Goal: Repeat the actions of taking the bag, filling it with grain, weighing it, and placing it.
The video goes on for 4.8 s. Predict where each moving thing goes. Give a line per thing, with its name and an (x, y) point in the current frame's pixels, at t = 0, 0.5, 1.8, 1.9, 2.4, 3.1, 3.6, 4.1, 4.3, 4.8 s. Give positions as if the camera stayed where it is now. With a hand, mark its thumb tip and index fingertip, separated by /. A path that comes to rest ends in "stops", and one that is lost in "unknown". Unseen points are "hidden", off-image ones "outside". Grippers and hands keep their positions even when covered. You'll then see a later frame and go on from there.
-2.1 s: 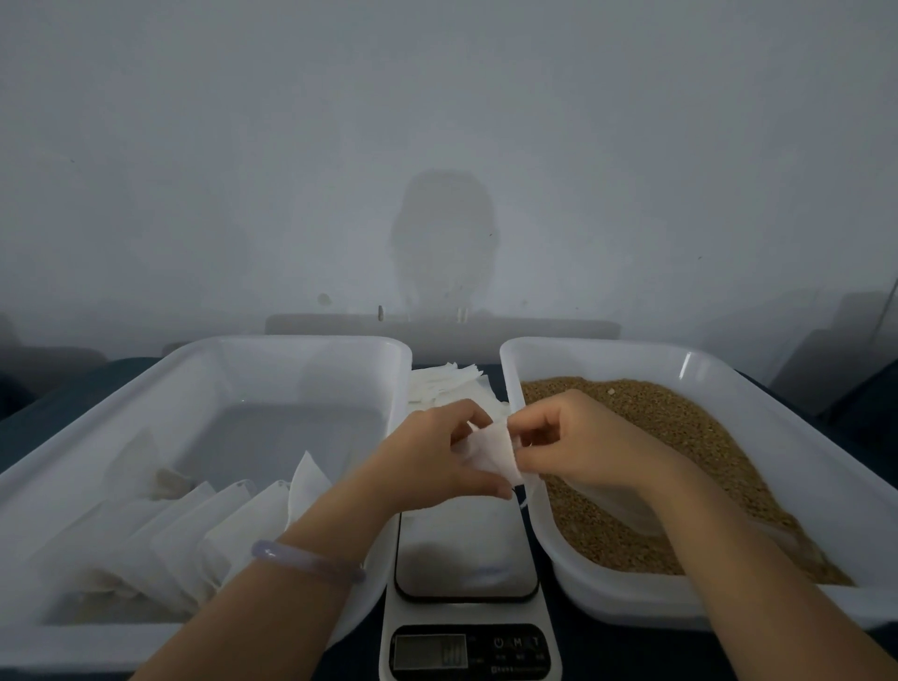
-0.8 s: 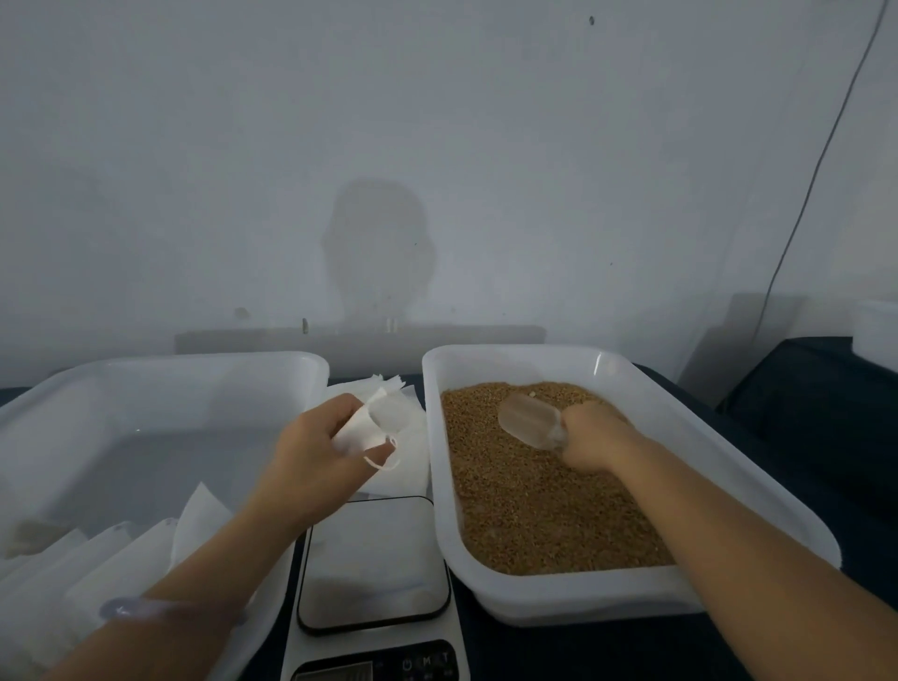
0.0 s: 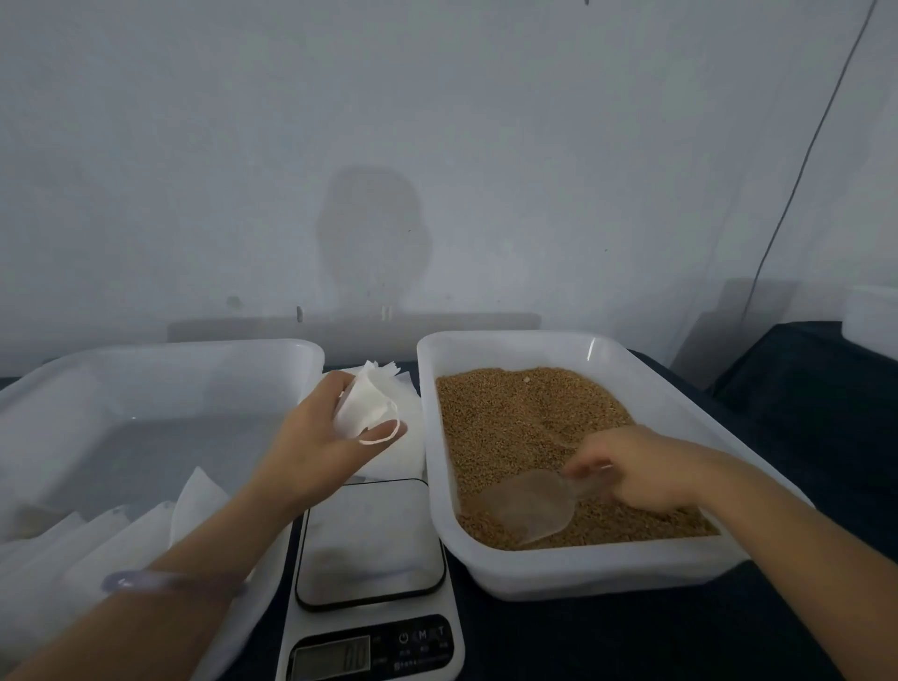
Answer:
white drawstring filter bag: (365, 404) (455, 413) (511, 427) (512, 427) (522, 459) (486, 451) (492, 465) (502, 493) (503, 493) (499, 500)
clear plastic scoop: (540, 503) (558, 483) (598, 405) (597, 404) (584, 403) (556, 413) (571, 500) (586, 433) (578, 431) (556, 417)
left hand: (402, 418)/(367, 410) (487, 404)/(463, 393) (540, 443)/(511, 390) (545, 446)/(515, 397) (566, 475)/(510, 440) (503, 446)/(476, 425) (513, 460)/(483, 444) (518, 497)/(497, 459) (518, 496)/(494, 451) (524, 490)/(494, 448)
right hand: (604, 486)/(554, 482) (623, 481)/(590, 455) (667, 385)/(627, 364) (663, 377)/(623, 358) (634, 346)/(589, 334) (629, 407)/(597, 387) (629, 494)/(600, 475) (658, 440)/(634, 420) (655, 424)/(627, 402) (637, 395)/(599, 376)

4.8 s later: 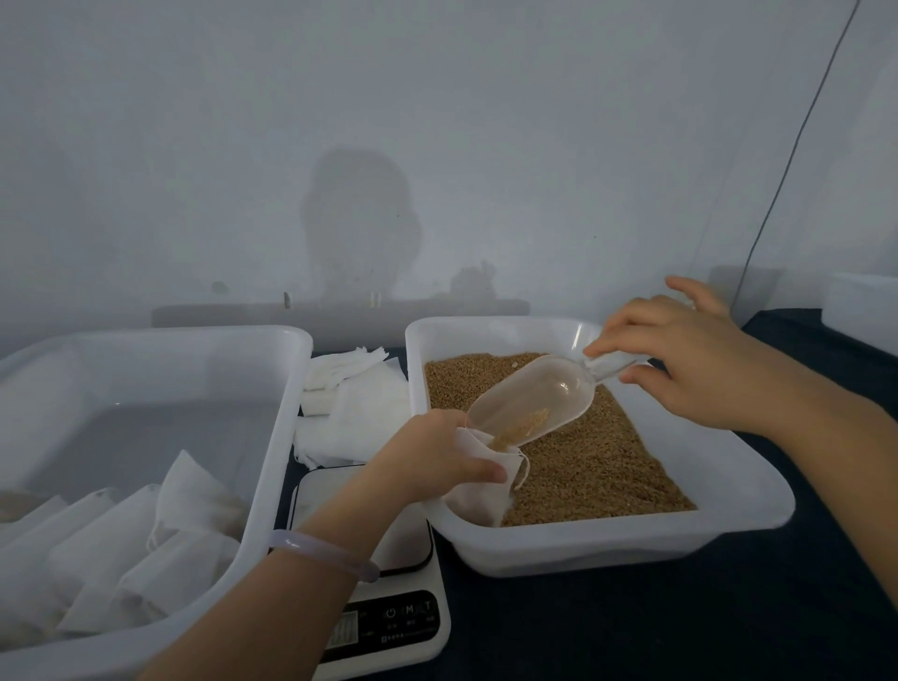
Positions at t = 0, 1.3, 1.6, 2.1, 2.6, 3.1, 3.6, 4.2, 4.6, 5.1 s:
white drawstring filter bag: (485, 480) (490, 480) (490, 481) (489, 480) (489, 476) (440, 398) (361, 486) (361, 492) (355, 482) (355, 482)
clear plastic scoop: (542, 397) (563, 412) (554, 409) (554, 400) (553, 453) (539, 475) stops
left hand: (510, 470)/(481, 430) (505, 473)/(481, 437) (506, 473)/(480, 435) (504, 470)/(486, 432) (499, 444)/(493, 440) (436, 417)/(407, 401) (357, 483)/(354, 464) (360, 474)/(359, 468) (353, 465)/(360, 430) (354, 453)/(359, 424)
right hand: (620, 376)/(583, 358) (636, 405)/(610, 385) (629, 389)/(598, 372) (630, 385)/(600, 365) (572, 471)/(568, 417) (422, 391)/(415, 393) (374, 476)/(393, 479) (354, 487)/(352, 478) (354, 493)/(348, 436) (342, 485)/(350, 413)

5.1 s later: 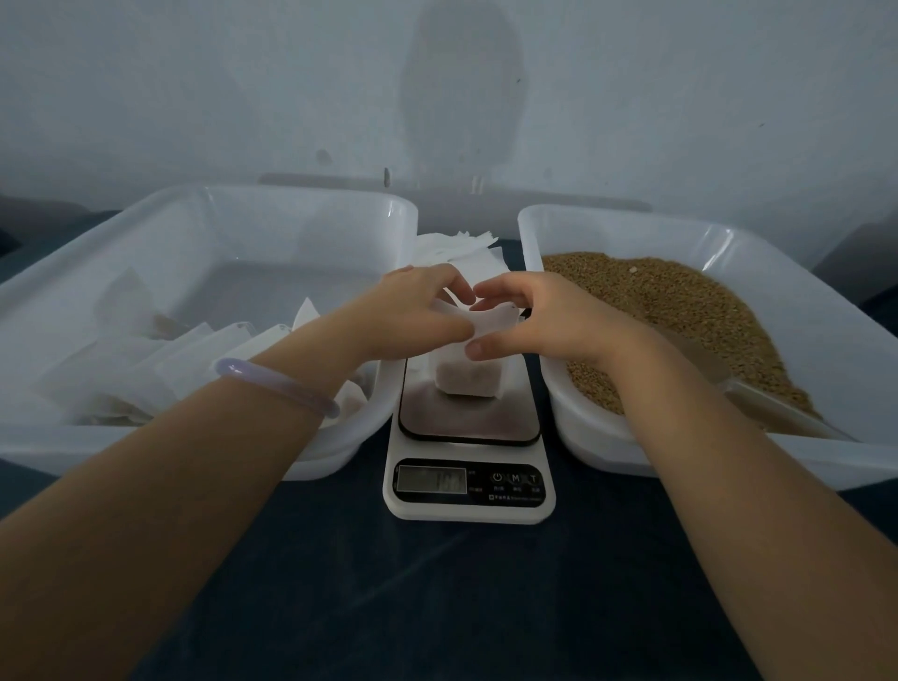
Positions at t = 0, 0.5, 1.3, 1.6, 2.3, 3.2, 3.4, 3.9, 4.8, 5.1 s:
white drawstring filter bag: (469, 354) (469, 354) (469, 352) (475, 285) (475, 282) (480, 291) (482, 293) (485, 278) (624, 278) (631, 293)
clear plastic scoop: (713, 376) (713, 376) (713, 376) (713, 376) (702, 331) (704, 326) (668, 343) (672, 355) (779, 252) (776, 250)
left hand: (471, 324)/(476, 298) (468, 320)/(475, 305) (457, 323)/(468, 324) (509, 329)/(496, 248) (486, 318)/(486, 299) (487, 325)/(489, 305) (487, 326)/(489, 307) (502, 323)/(487, 307) (630, 305)/(617, 261) (641, 310)/(619, 278)
right hand: (461, 352)/(467, 286) (462, 353)/(459, 294) (464, 351)/(468, 319) (482, 282)/(477, 247) (728, 365)/(755, 355) (724, 359)/(726, 356) (702, 366)/(692, 359) (724, 350)/(714, 358) (876, 266)/(847, 225) (870, 231)/(842, 191)

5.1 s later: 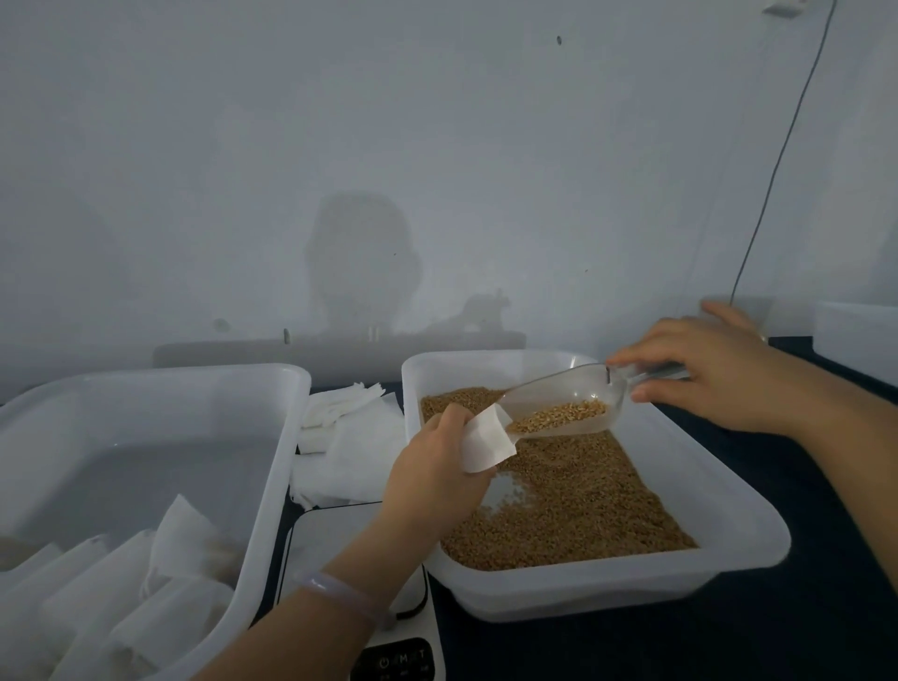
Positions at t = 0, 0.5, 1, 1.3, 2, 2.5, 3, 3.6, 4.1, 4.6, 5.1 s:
white drawstring filter bag: (484, 441) (486, 443) (489, 449) (488, 447) (420, 420) (326, 459) (331, 530) (334, 544) (336, 535) (335, 535) (337, 526)
clear plastic scoop: (568, 402) (559, 405) (558, 415) (560, 416) (545, 503) (533, 539) stops
left hand: (495, 455)/(472, 429) (495, 454)/(472, 428) (504, 463)/(475, 432) (507, 460)/(473, 433) (435, 378)/(470, 413) (358, 472)/(354, 455) (337, 531)/(311, 535) (345, 537)/(331, 535) (348, 531)/(358, 493) (348, 531)/(351, 505) (351, 529)/(338, 493)
right hand: (622, 382)/(597, 355) (606, 385)/(581, 355) (607, 398)/(583, 365) (618, 410)/(594, 378) (556, 503)/(551, 471) (337, 478)/(339, 463) (352, 530)/(387, 525) (356, 547)/(382, 540) (339, 546)/(336, 455) (344, 540)/(333, 462) (343, 527)/(364, 504)

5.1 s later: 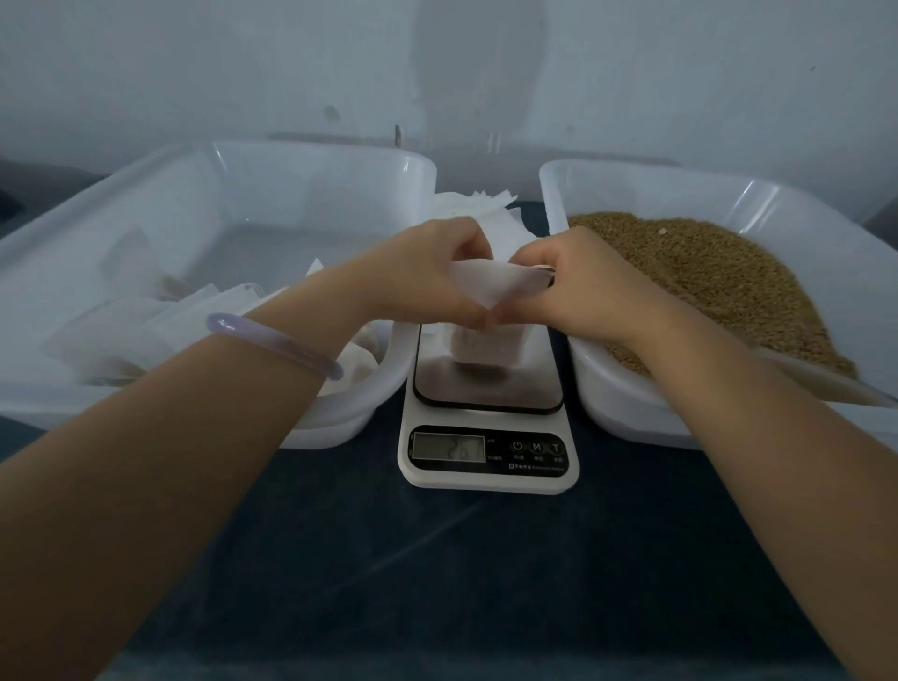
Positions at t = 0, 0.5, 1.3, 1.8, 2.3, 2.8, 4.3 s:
white drawstring filter bag: (491, 307) (356, 145) (325, 240) (311, 285) stops
white drawstring filter bag: hidden hidden hidden hidden (513, 243) (500, 244) (495, 233)
left hand: (492, 321)/(480, 284) (375, 151)/(358, 138) (434, 241)/(436, 217) (466, 253)/(489, 222) (462, 252)/(488, 177) (480, 252)/(482, 165) (525, 224)/(496, 203)
right hand: (486, 317)/(506, 301) (496, 240)/(499, 236) (497, 262)/(495, 254) (499, 265)/(489, 262) (472, 295)/(481, 289) (496, 222)/(520, 211) (523, 205)/(527, 214)

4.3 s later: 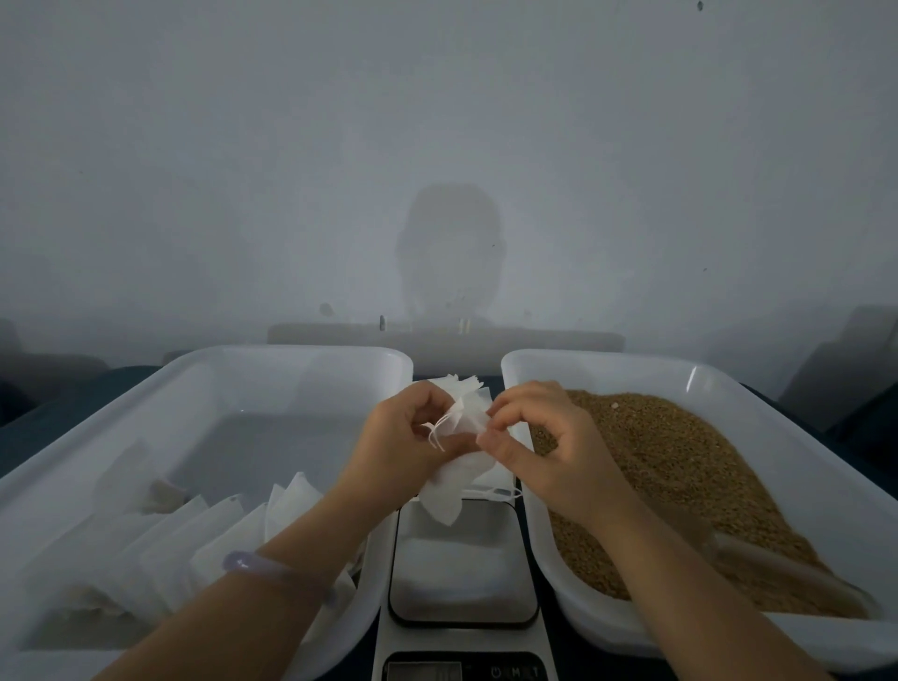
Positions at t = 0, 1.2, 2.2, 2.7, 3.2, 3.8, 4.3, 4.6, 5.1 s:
clear plastic scoop: (702, 538) (702, 538) (702, 538) (667, 531) (588, 423) (601, 485) (621, 517) (637, 535) (633, 527)
white drawstring filter bag: (457, 452) (463, 446) (464, 452) (468, 458) (458, 459) (458, 462) (462, 465) (461, 465) (528, 438)
left hand: (483, 438)/(457, 426) (485, 481)/(492, 442) (504, 498)/(483, 493) (507, 458)/(503, 465) (511, 487)/(491, 436) (516, 487)/(493, 435) (518, 491)/(491, 447) (519, 497)/(492, 449) (611, 481)/(560, 429)
right hand: (477, 434)/(482, 436) (459, 479)/(450, 443) (490, 438)/(487, 376) (727, 558)/(732, 547) (640, 460)/(632, 453) (682, 504)/(652, 492) (719, 506)/(667, 497) (698, 546)/(682, 521) (686, 513)/(669, 489)

